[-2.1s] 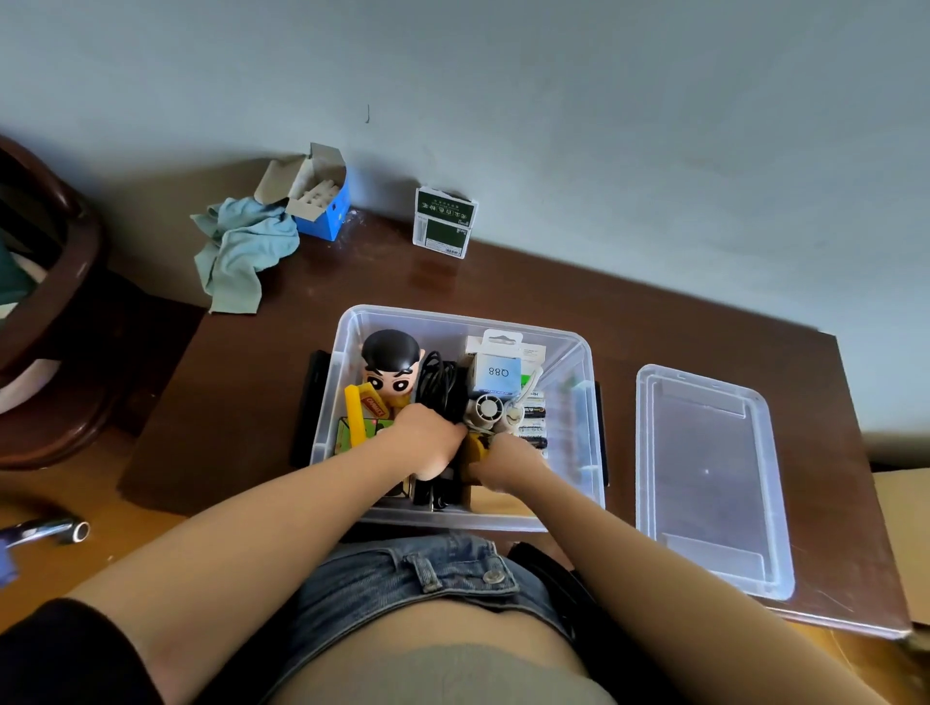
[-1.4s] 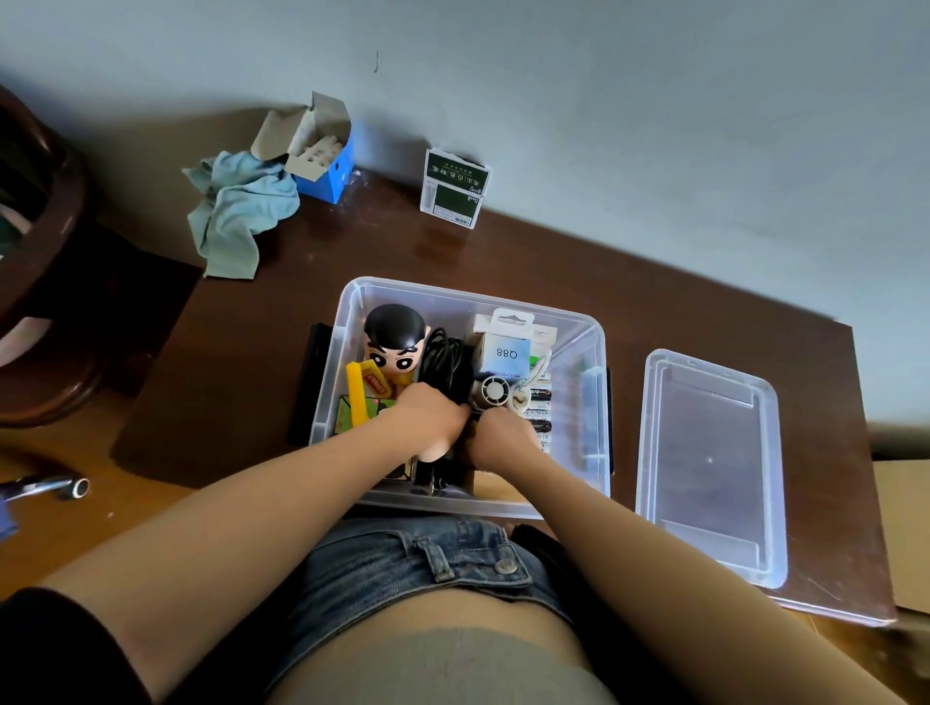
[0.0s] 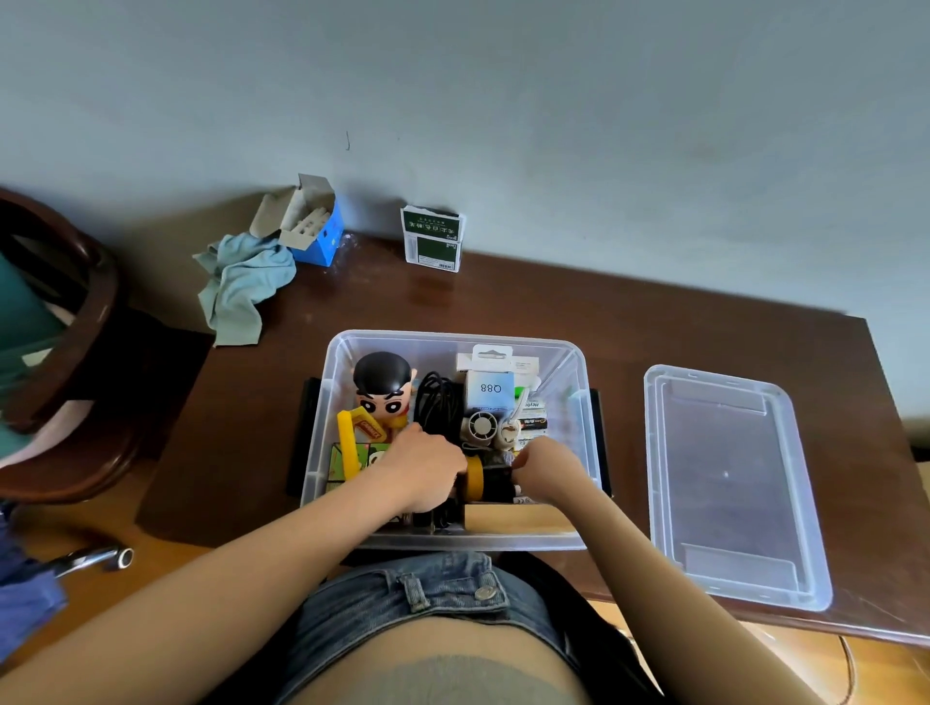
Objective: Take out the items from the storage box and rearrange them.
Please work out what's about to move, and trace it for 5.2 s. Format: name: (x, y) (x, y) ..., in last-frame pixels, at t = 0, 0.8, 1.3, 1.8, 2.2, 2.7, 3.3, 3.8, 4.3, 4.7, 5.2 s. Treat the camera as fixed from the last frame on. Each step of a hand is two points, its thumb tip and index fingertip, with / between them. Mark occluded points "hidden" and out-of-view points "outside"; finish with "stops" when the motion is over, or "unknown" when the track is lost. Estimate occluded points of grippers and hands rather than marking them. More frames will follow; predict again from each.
yellow utility knife: (347, 445) (347, 445) (356, 472) (359, 479) (362, 472) (348, 419) (412, 411) (550, 424) (535, 463) (538, 481) (536, 483)
yellow tube with red cap: (369, 424) (369, 424) (369, 424) (368, 427) (390, 417) (522, 404) (533, 408) (587, 383) hidden hidden hidden
left hand: (453, 462)/(454, 468) (478, 457)/(447, 463) (354, 404)/(337, 402) (363, 422)/(340, 414) (367, 416)/(344, 401) (360, 376)/(369, 391) (420, 370)/(445, 378) (528, 390)/(531, 407) (499, 453)/(500, 469) (509, 469)/(508, 479) (503, 477)/(501, 484)
right hand: (526, 475)/(521, 478) (501, 468)/(479, 469) (448, 420)/(437, 434) (366, 413)/(354, 405) (388, 392)/(386, 396) (536, 361)/(525, 371) (491, 400)/(486, 420) (554, 394)/(566, 413) (544, 419)/(536, 429) (536, 444)/(529, 445) (547, 441)/(551, 396)

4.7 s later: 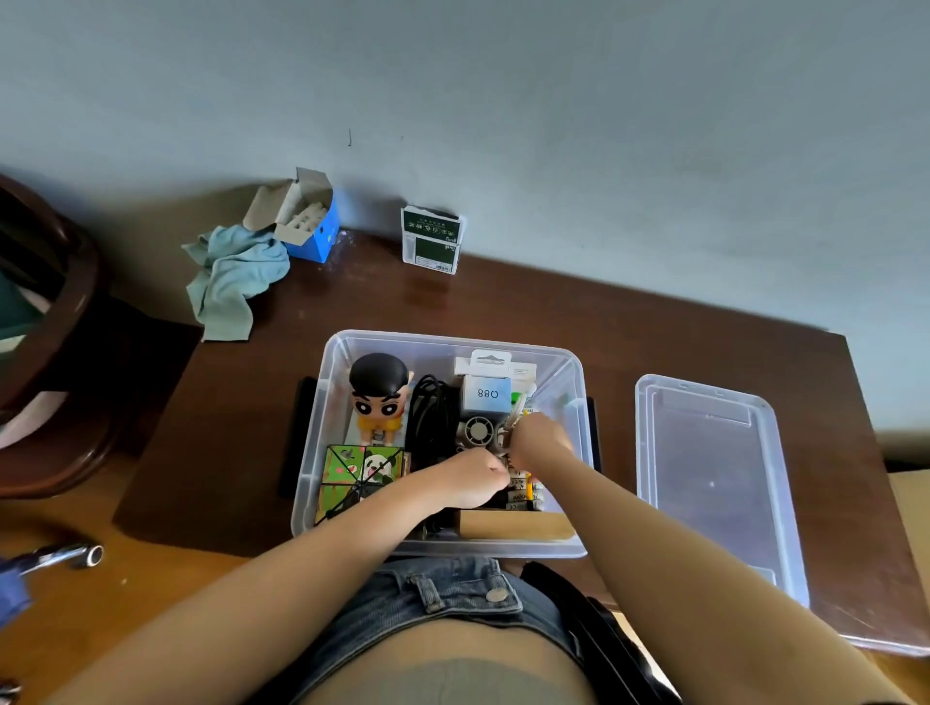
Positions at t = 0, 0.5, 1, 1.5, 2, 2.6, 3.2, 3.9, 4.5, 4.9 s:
yellow utility knife: (530, 487) (528, 489) (533, 485) (539, 479) (546, 474) stops
yellow tube with red cap: hidden hidden hidden (562, 447) (557, 441) (546, 430) (530, 431) (560, 401) stops
coiled white cable: (509, 427) (509, 427) (509, 427) (509, 427) (509, 427) (509, 427) (509, 427) (509, 427) (499, 442) (498, 443)
left hand: (504, 475)/(503, 485) (498, 483)/(496, 490) (492, 475)/(481, 476) (548, 464)/(554, 476) (543, 462)/(544, 468) (458, 423)/(472, 429) (439, 410)/(459, 410) (464, 388)/(468, 382) (460, 383)/(452, 360) (472, 396)/(459, 363)
right hand: (530, 450)/(522, 451) (540, 447)/(545, 402) (537, 449)/(540, 422) (526, 419)/(532, 432) (542, 424)/(541, 409) (562, 411)/(550, 423) (543, 417)/(531, 400) (514, 391)/(514, 425) (500, 439)/(513, 420) (478, 468)/(495, 426)

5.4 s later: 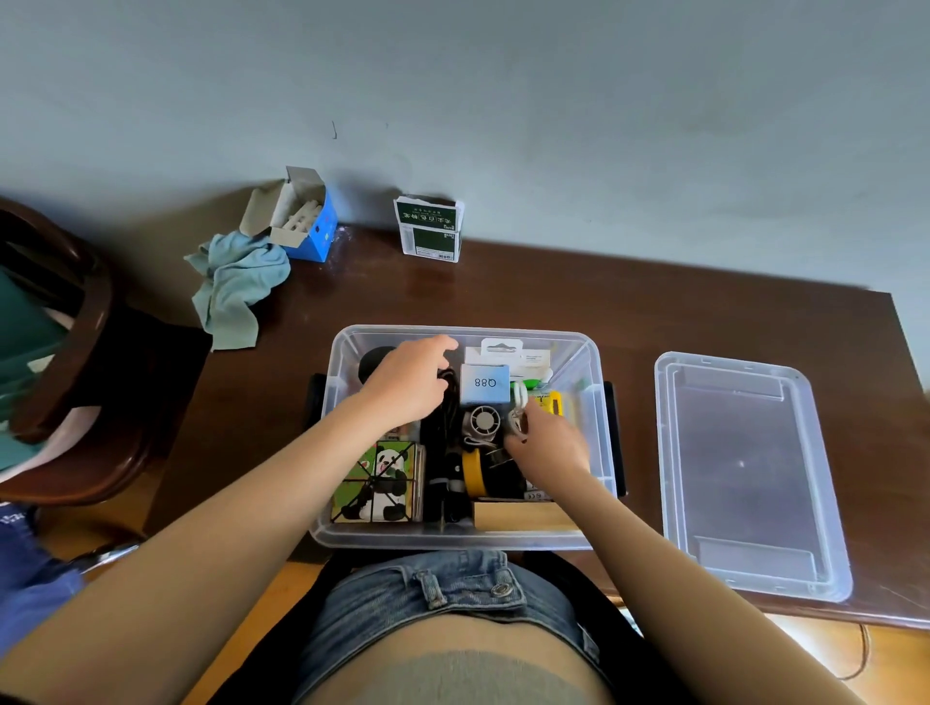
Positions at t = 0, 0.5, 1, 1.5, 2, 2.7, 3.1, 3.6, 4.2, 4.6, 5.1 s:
coiled white cable: (517, 411) (515, 382) (522, 403) (519, 397) (517, 395) (513, 394) (509, 391) stops
black tape roll: (503, 475) (503, 475) (503, 475) (503, 475) (503, 475) (503, 475) (503, 475) (503, 475) (503, 466) (514, 447) (517, 413)
left hand: (441, 378)/(454, 339) (455, 403)/(459, 397) (499, 428)/(466, 426) (409, 380)/(422, 380) (455, 409)/(437, 378) (452, 390)/(440, 357) (462, 389)/(456, 358) (497, 424)/(492, 400) (495, 428)/(488, 394) (496, 401)/(501, 385) (498, 390)/(501, 387)
right hand: (513, 431)/(518, 415) (509, 405)/(519, 396) (511, 436)/(524, 405) (502, 405)/(519, 398) (499, 402)/(520, 391) (497, 409)/(535, 381) (497, 412)/(517, 409) (525, 428)/(503, 408) (529, 458)/(513, 440) (528, 445)/(537, 452) (520, 404)/(530, 415)

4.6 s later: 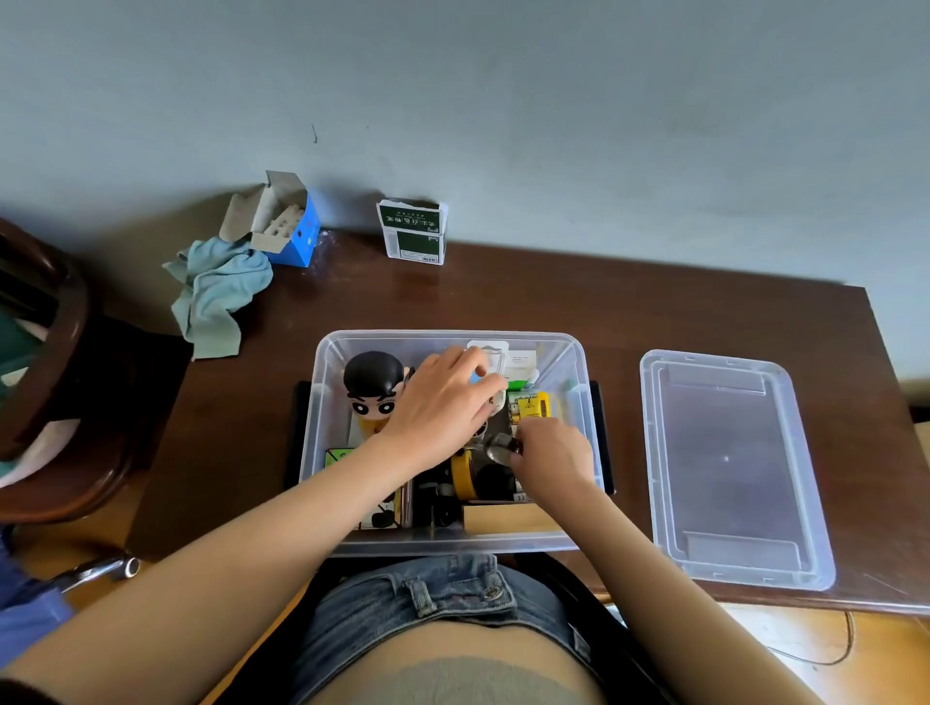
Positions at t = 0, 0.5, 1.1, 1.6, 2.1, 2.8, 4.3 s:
yellow tape measure: (462, 475) (462, 475) (462, 475) (463, 483) (466, 482) (488, 462) (488, 449)
black tape roll: (503, 449) (505, 416) (492, 431) stops
left hand: (484, 403)/(489, 388) (486, 392)/(489, 389) (464, 410)/(461, 406) (441, 448)/(465, 457) (441, 449)/(456, 454) (485, 461)/(476, 458) (481, 427)/(474, 422)
right hand: (517, 447)/(526, 453) (508, 406)/(518, 417) (501, 467)/(521, 457) (511, 460)/(510, 437) (518, 446)/(511, 427) (486, 473)/(484, 445) (496, 460)/(489, 439)

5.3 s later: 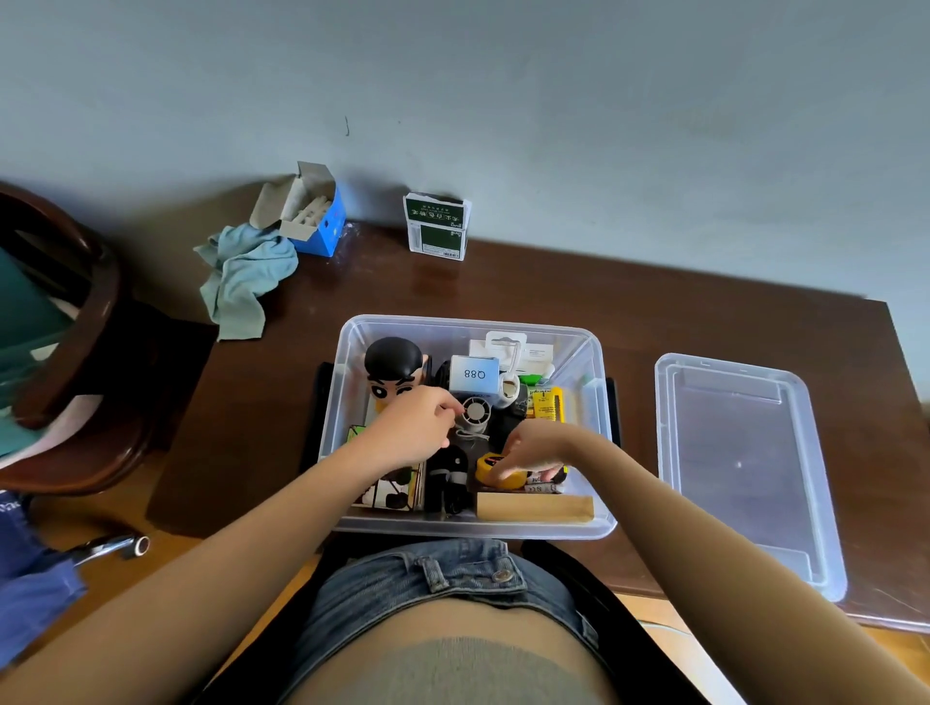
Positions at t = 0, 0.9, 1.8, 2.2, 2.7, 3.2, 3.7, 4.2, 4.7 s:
white retail package with hang tab: (511, 353) (511, 353) (511, 353) (511, 353) (502, 353) (498, 349) (505, 350) (508, 352) (530, 347)
left hand: (447, 403)/(466, 408) (461, 470)/(465, 485) (432, 398)/(433, 384) (445, 399)/(428, 381) (450, 378)/(441, 357) (452, 381)/(450, 360) (471, 354)/(462, 376) (469, 352)/(463, 366) (470, 388)/(456, 368)
right hand: (488, 476)/(510, 466) (520, 471)/(494, 442) (514, 429)/(510, 412) (491, 392)/(518, 381) (538, 383)/(531, 358) (553, 402)/(561, 365) (546, 409)/(543, 372) (549, 396)/(547, 351) (541, 408)/(546, 384)

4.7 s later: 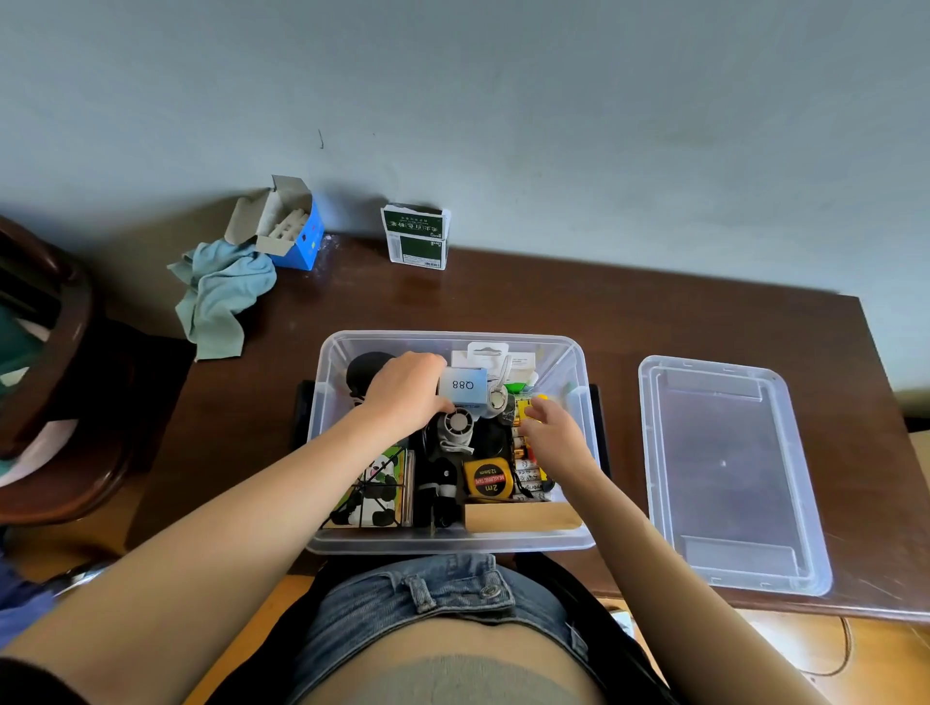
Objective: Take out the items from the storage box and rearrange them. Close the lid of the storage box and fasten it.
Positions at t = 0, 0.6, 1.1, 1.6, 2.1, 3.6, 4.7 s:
clear plastic storage box: (450, 440) (450, 440) (461, 439) (498, 425) stops
clear plastic lid: (729, 470) (729, 470) (729, 470) (729, 470) (729, 470) (795, 440) (558, 379)
light blue Q88 box: (464, 385) (490, 376) stops
left hand: (455, 401)/(441, 380) (343, 375)/(324, 337) (326, 381)/(342, 371) (370, 365)/(384, 379) (395, 369)/(394, 330) (809, 506)/(746, 459) (468, 372)/(436, 336)
right hand: (527, 418)/(532, 392) (555, 404)/(534, 389) (594, 415)/(581, 425) (626, 408)/(609, 413) (657, 427)/(657, 403) (903, 478)/(864, 486) (729, 340)/(721, 328)

